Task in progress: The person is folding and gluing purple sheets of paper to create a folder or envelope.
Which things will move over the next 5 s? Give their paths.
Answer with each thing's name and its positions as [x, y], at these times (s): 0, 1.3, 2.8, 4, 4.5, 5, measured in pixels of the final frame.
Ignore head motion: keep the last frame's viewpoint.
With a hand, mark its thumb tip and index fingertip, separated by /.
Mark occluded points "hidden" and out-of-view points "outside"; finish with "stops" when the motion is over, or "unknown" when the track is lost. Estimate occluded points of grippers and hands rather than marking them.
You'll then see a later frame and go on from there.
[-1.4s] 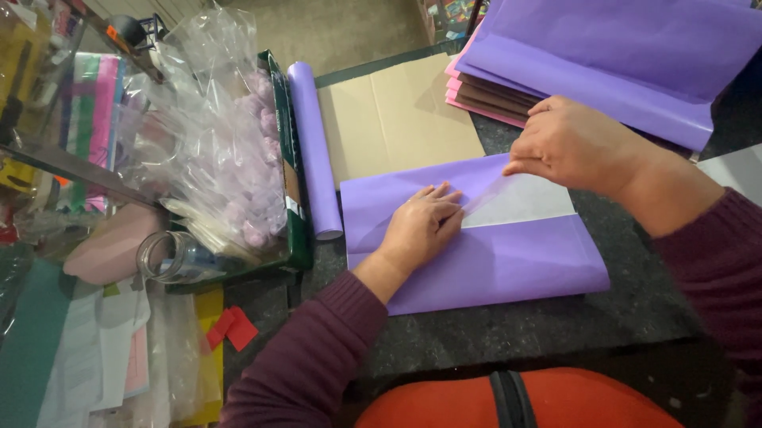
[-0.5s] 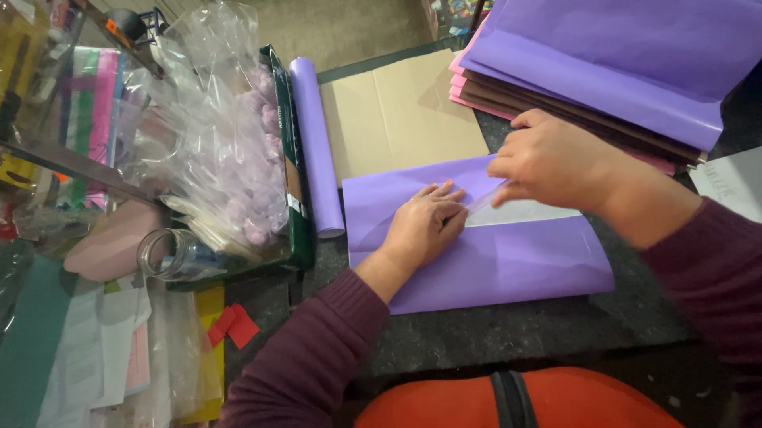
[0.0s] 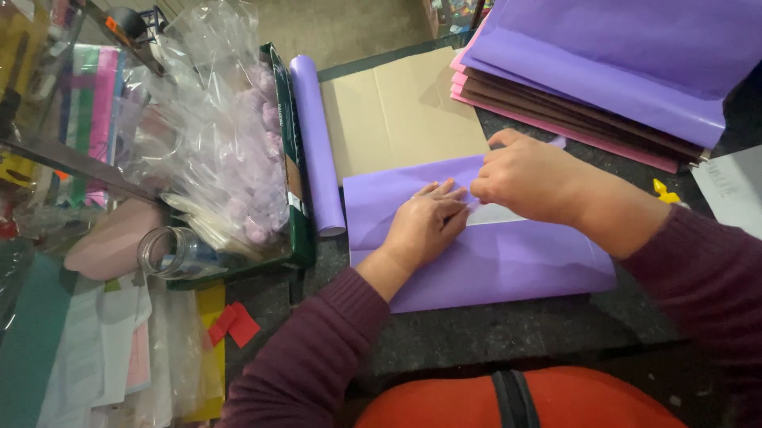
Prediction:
small glue bottle with yellow cap: [669, 200] [669, 200] [582, 267] [512, 211] [517, 211] [560, 205]
left hand: [464, 214]/[462, 208] [467, 214]/[463, 213] [477, 230]/[481, 210] [466, 208]/[465, 197] stops
right hand: [482, 201]/[490, 200] [638, 144]/[643, 138] [566, 279]/[579, 250] [495, 209]/[508, 205] [498, 210]/[515, 206] [538, 201]/[553, 199]

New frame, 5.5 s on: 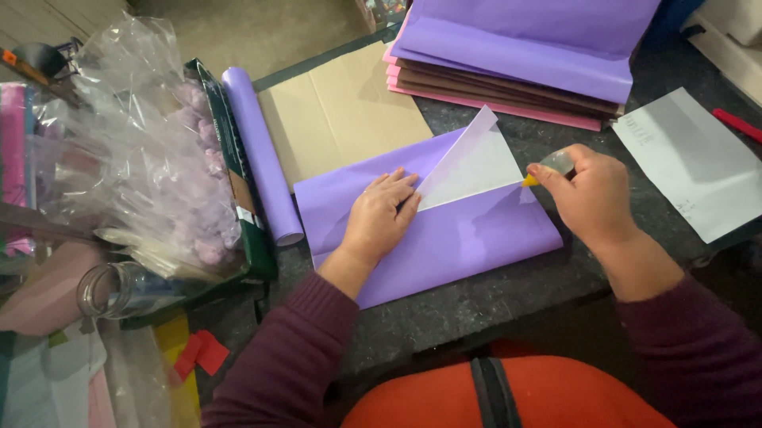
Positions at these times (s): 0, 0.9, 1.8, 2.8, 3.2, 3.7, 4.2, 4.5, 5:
small glue bottle with yellow cap: [549, 168] [510, 173] [435, 197] [494, 184] [518, 176] [541, 168] [577, 148] [570, 150] [574, 153]
right hand: [530, 168]/[549, 169] [492, 175]/[512, 173] [419, 203]/[443, 198] [476, 186]/[496, 185] [500, 178]/[521, 180] [523, 167]/[543, 165] [587, 148]/[594, 142] [568, 159]/[589, 141] [569, 168]/[598, 139]

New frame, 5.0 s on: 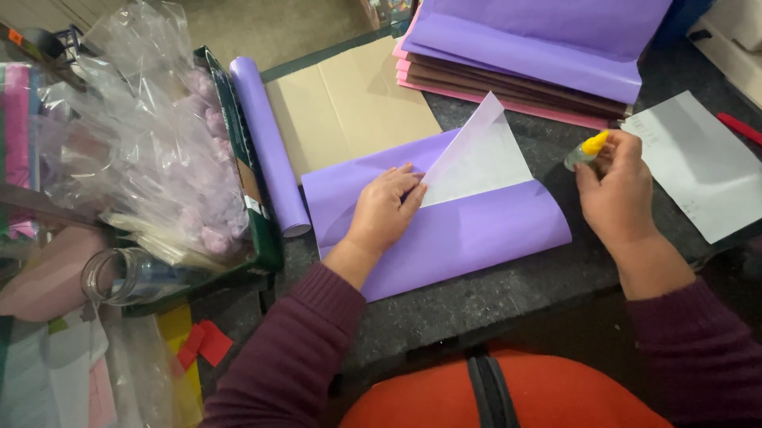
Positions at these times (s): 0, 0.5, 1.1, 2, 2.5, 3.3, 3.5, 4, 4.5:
folded purple paper sheet: [431, 210] [430, 211] [439, 206] [445, 208] [448, 204] [446, 205] [440, 209] [433, 209] [434, 218]
left hand: [423, 187]/[421, 183] [422, 189]/[421, 186] [435, 206]/[437, 190] [437, 216]/[445, 204] [439, 216]/[445, 204] [437, 216]/[443, 203] [434, 214]/[437, 199] [417, 192]/[423, 179] [407, 207]/[403, 177]
right hand: [578, 166]/[608, 137] [507, 278]/[514, 226] [479, 304]/[472, 237] [454, 249]/[457, 187] [483, 245]/[495, 178] [472, 240]/[478, 174] [472, 248]/[461, 191] [445, 262]/[444, 195] [586, 181]/[623, 159]

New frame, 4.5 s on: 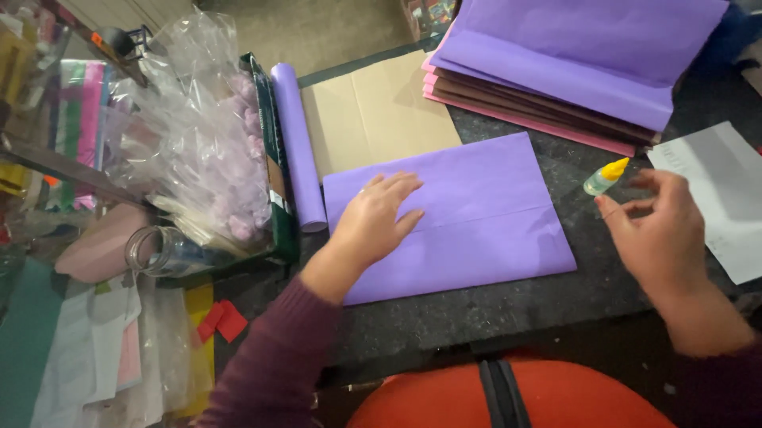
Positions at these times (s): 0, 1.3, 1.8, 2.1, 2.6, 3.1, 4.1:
folded purple paper sheet: [445, 221] [477, 230] [478, 236] [477, 238] [476, 236] stops
small glue bottle with yellow cap: [605, 178] [531, 210] [510, 203] [508, 205] [508, 202] [511, 198] [507, 233]
left hand: [420, 208]/[420, 180] [435, 303]/[436, 263] [402, 309]/[415, 268] [391, 304]/[417, 270] [400, 302]/[420, 280] [394, 237]/[399, 217] [405, 291]/[404, 243]
right hand: [599, 199]/[639, 181] [523, 216]/[520, 196] [504, 207]/[500, 194] [501, 210]/[497, 196] [501, 208]/[497, 194] [504, 203]/[498, 190] [496, 237]/[504, 227]

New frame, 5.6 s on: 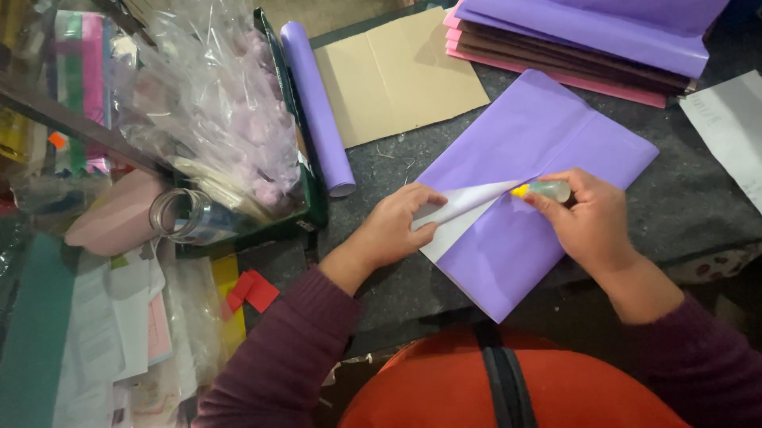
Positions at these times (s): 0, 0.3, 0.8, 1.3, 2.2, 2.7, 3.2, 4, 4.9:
small glue bottle with yellow cap: [543, 191] [531, 204] [516, 216] [475, 256] [471, 264] [606, 209] [653, 180] [674, 124] [683, 137]
left hand: [433, 227]/[441, 202] [430, 227]/[441, 202] [426, 228]/[439, 203] [424, 227]/[438, 204] [424, 232]/[439, 207] [423, 240]/[449, 225] [421, 281]/[430, 280] [414, 193]/[418, 182] [371, 220]/[373, 206]
right hand: [527, 197]/[543, 186] [517, 211]/[531, 196] [504, 221]/[519, 204] [467, 266]/[475, 247] [459, 277]/[468, 256] [603, 216]/[617, 205] [646, 187]/[665, 168] [655, 137]/[685, 123] [621, 197]/[671, 159]

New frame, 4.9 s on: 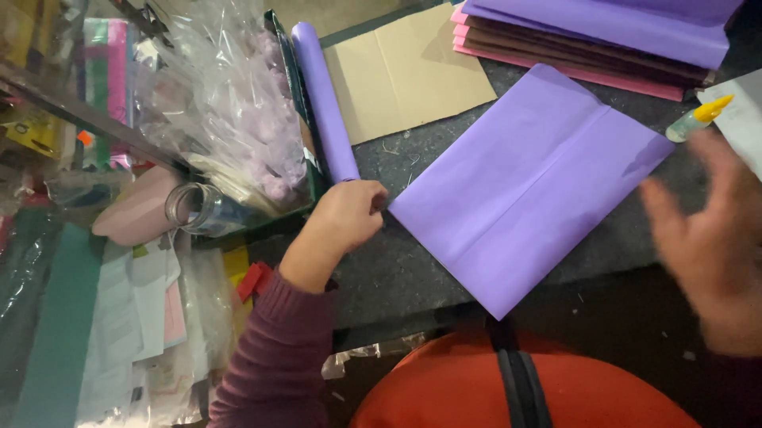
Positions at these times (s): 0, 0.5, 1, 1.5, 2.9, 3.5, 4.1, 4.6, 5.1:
left hand: [380, 211]/[382, 197] [389, 196]/[387, 189] [386, 191]/[384, 196] [382, 192]/[384, 196] [388, 185]/[381, 194] stops
right hand: [634, 189]/[687, 150] [514, 295]/[514, 240] [492, 336]/[472, 266] [491, 335]/[470, 265] [520, 303]/[509, 237] [506, 236]/[501, 193] [513, 233]/[481, 214] [494, 267]/[472, 219] [495, 268]/[472, 219]

